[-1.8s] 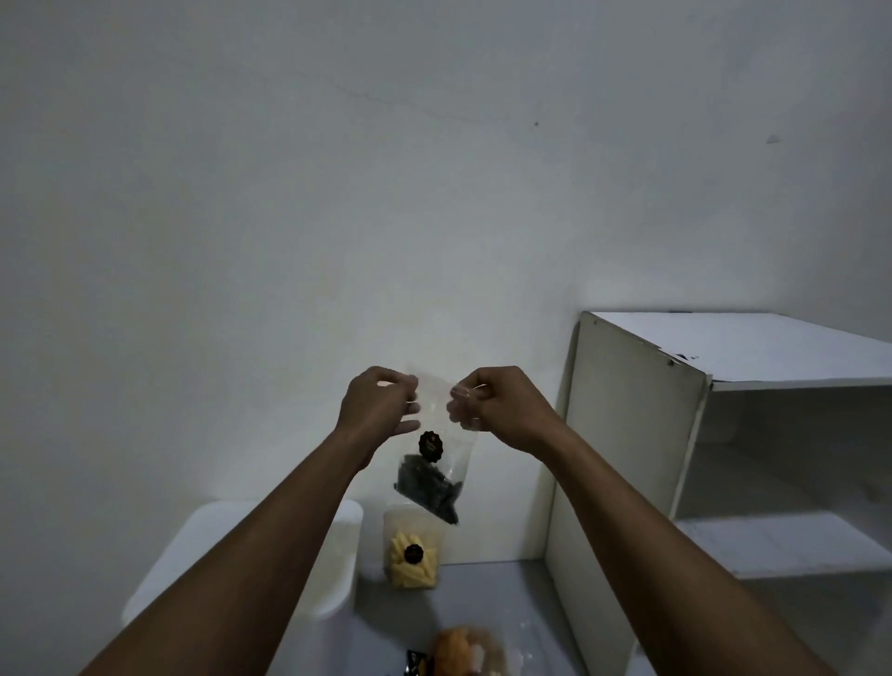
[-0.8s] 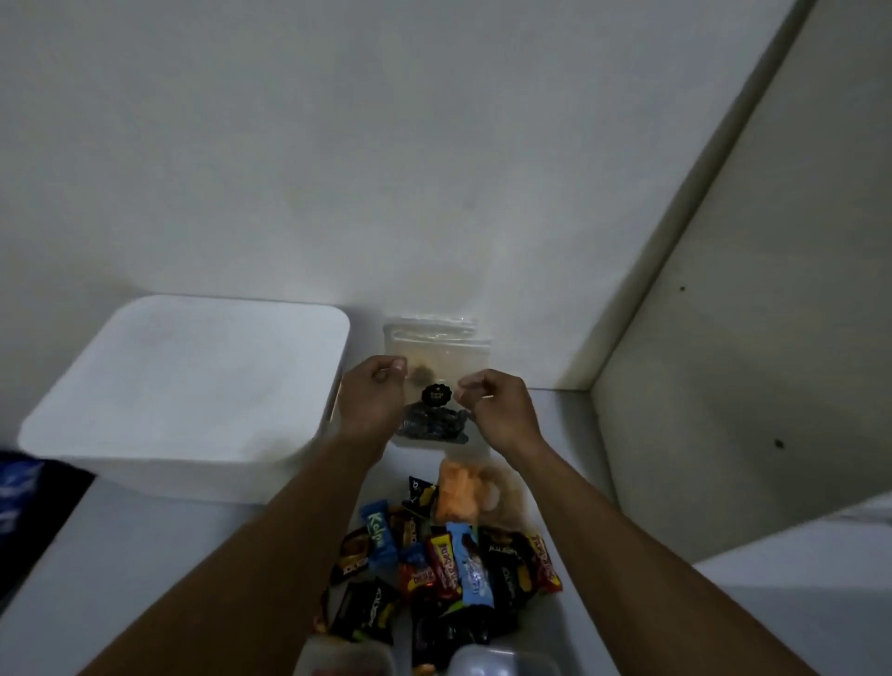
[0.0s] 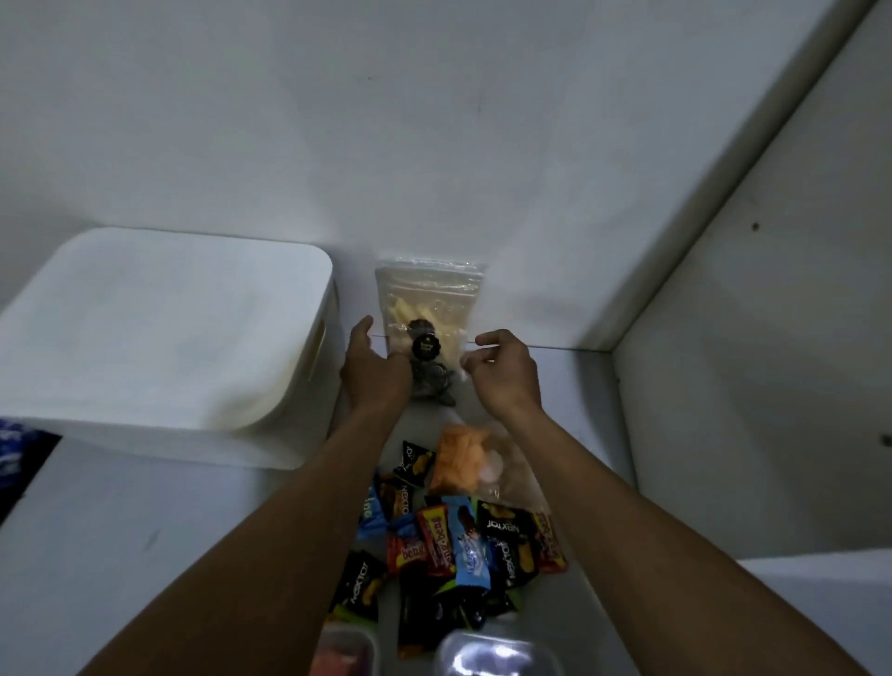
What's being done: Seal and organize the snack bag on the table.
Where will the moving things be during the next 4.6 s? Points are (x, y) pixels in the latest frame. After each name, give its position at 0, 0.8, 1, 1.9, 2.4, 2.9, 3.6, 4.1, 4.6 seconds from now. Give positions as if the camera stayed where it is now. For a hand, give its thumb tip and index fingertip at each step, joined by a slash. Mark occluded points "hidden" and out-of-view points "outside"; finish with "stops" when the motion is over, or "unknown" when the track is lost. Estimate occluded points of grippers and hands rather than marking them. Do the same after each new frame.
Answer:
clear zip bag of dark snacks: (428, 355) (421, 372) stops
clear zip bag of orange snacks: (464, 461) (496, 468) (471, 455) hidden hidden hidden hidden hidden hidden
left hand: (395, 352)/(371, 316) (474, 471)/(477, 425) (468, 478)/(475, 462) unknown
right hand: (472, 357)/(476, 341) (526, 438)/(516, 436) (506, 418)/(491, 413) unknown

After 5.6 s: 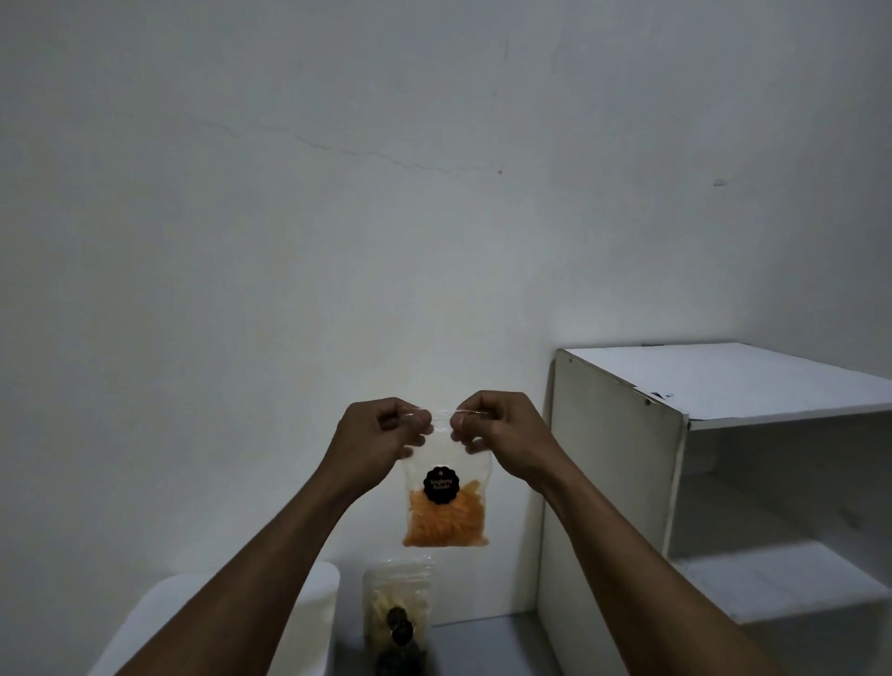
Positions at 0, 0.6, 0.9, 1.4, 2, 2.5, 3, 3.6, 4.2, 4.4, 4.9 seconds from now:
clear zip bag of orange snacks: (443, 488) (440, 497) (448, 499) (462, 499) (474, 558) (477, 558) (464, 547) (454, 531) (484, 594) (478, 601) (470, 610)
left hand: (425, 417)/(428, 423) (423, 420)/(434, 429) (430, 425)/(440, 437) (438, 443)/(441, 448) (450, 540)/(454, 536) (458, 493)/(450, 519) (461, 503)/(468, 512) (440, 487)/(439, 484) (460, 589)/(464, 587) (457, 593)/(458, 590) (449, 616)/(435, 602)
right hand: (457, 422)/(457, 428) (472, 427)/(471, 437) (484, 437)/(481, 446) (488, 481)/(485, 479) (497, 542)/(494, 538) (490, 517)/(481, 518) (484, 510)/(477, 520) (481, 508)/(476, 502) (507, 594)/(497, 582) (499, 598)/(501, 591) (501, 608)/(499, 600)

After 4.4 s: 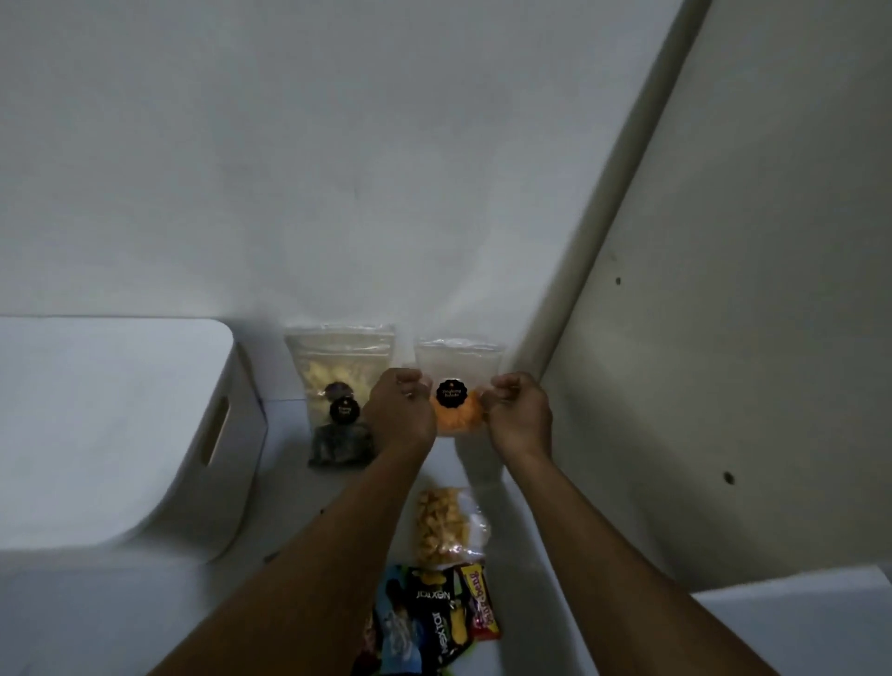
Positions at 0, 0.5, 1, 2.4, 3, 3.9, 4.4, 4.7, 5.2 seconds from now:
clear zip bag of orange snacks: (453, 393) (444, 396) (437, 403) stops
left hand: (423, 381)/(425, 377) (411, 403)/(395, 382) (436, 507)/(417, 493) (161, 315)/(276, 347) unknown
right hand: (485, 393)/(490, 385) (487, 399)/(487, 386) (502, 515)/(510, 486) unknown

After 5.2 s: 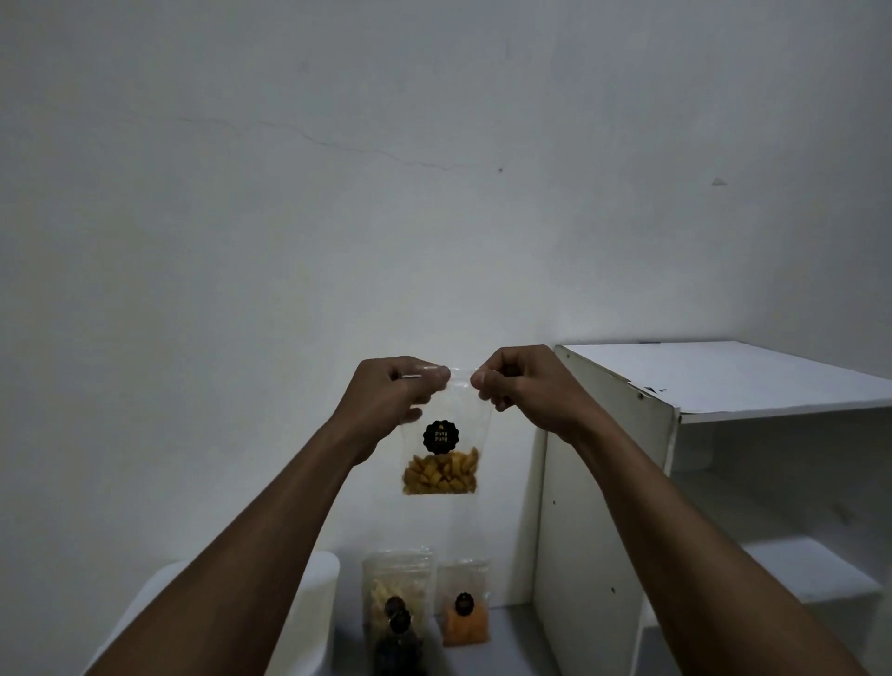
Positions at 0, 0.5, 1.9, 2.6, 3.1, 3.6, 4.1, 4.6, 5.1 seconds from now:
clear zip bag of golden-brown snack pieces: (442, 439) (445, 444) (457, 453) (450, 465) (449, 471) (448, 472) (437, 483) (445, 503) (477, 576)
left hand: (444, 373)/(446, 379) (449, 376)/(449, 382) (438, 374)/(443, 381) (445, 383)/(443, 406) (435, 411)/(443, 416) (441, 409)/(445, 423) (418, 412)/(428, 426) (425, 484)/(434, 480) (455, 560)/(460, 560)
right hand: (477, 377)/(478, 387) (475, 378)/(483, 391) (478, 383)/(480, 394) (463, 407)/(457, 417) (449, 413)/(452, 429) (464, 432)/(456, 436) (426, 434)/(434, 431) (468, 462)/(466, 449) (494, 576)/(496, 570)

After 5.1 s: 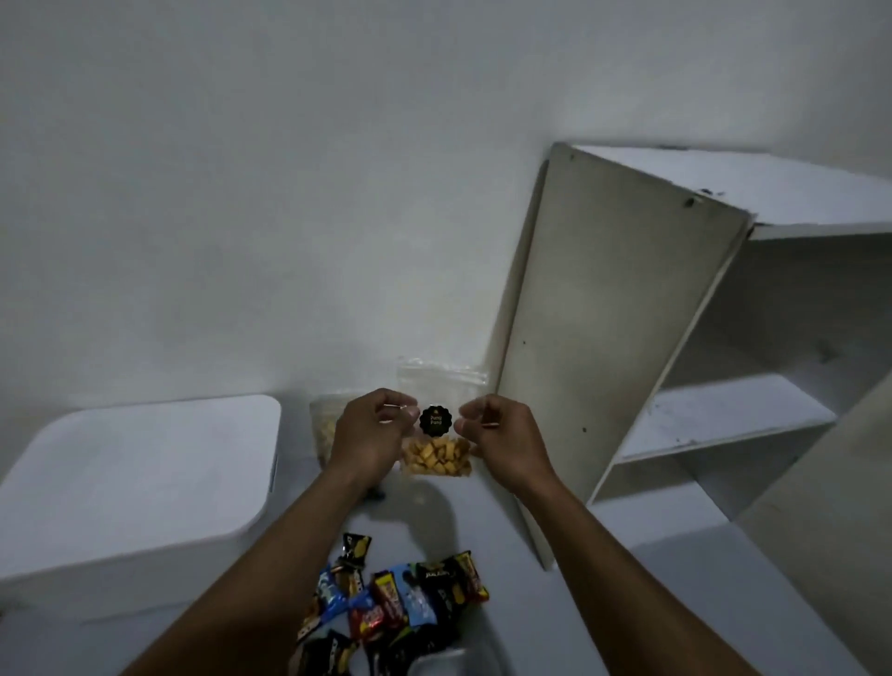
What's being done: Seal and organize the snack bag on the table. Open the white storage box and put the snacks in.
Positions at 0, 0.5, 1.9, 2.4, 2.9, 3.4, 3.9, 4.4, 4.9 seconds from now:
clear zip bag of golden-brown snack pieces: (438, 424) (431, 462) (418, 460) stops
white storage box lid: (139, 484) (139, 484) (139, 484) (139, 484) (129, 479) (133, 478) (127, 465) (89, 462) outside
left hand: (413, 408)/(418, 408) (415, 459)/(415, 454) (305, 408)/(289, 391) (76, 453)/(65, 430) (72, 491)/(10, 461) (74, 490)/outside (66, 481)/outside outside outside
right hand: (458, 422)/(460, 416) (451, 454)/(448, 449) (369, 406)/(389, 387) (202, 431)/(241, 412) (190, 464)/(260, 456) (186, 464)/(283, 442) (168, 453)/(265, 436) (208, 434)/(250, 415) (90, 560)/(165, 517)

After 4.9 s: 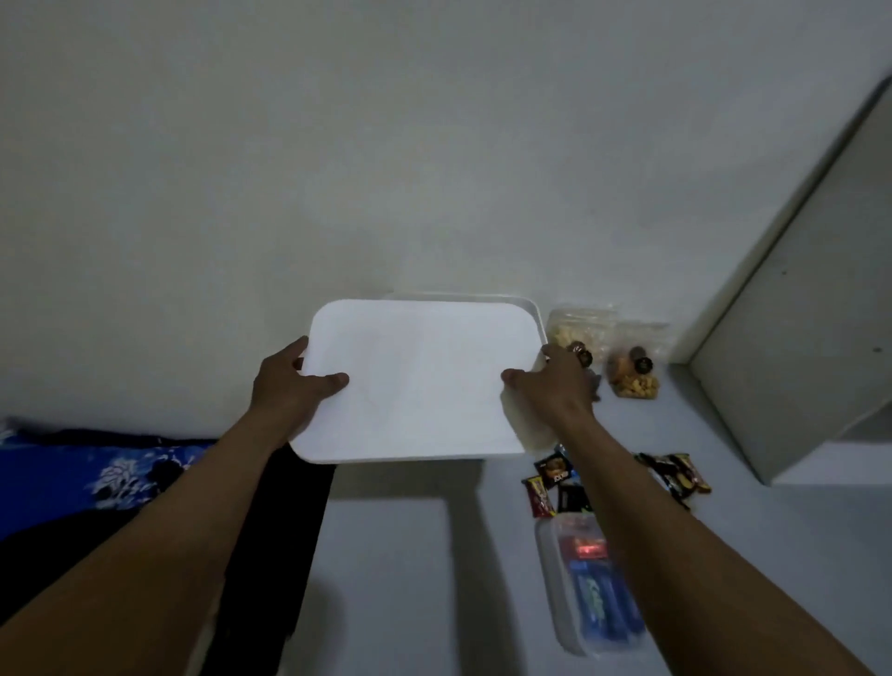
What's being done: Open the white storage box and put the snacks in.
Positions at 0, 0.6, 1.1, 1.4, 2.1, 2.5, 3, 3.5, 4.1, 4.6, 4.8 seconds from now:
white storage box lid: (422, 378) (409, 520) (415, 524) (415, 520) (390, 493) stops
left hand: (350, 377)/(312, 339) (342, 521)/(327, 491) (353, 535)/(316, 497) (355, 528)/(334, 494) (460, 515)/(452, 480) (574, 559)/(558, 515) (614, 497)/(602, 467) (635, 392)/(631, 368) (591, 335)/(573, 314) (588, 331)/(567, 323) (600, 332)/(573, 317)
right hand: (509, 367)/(536, 354) (484, 520)/(511, 507) (481, 532)/(499, 522) (478, 528)/(498, 514) (558, 521)/(564, 512) (608, 557)/(622, 521) (654, 496)/(655, 482) (669, 400)/(675, 387) (656, 343)/(664, 319) (665, 357)/(659, 338) (664, 349)/(656, 340)

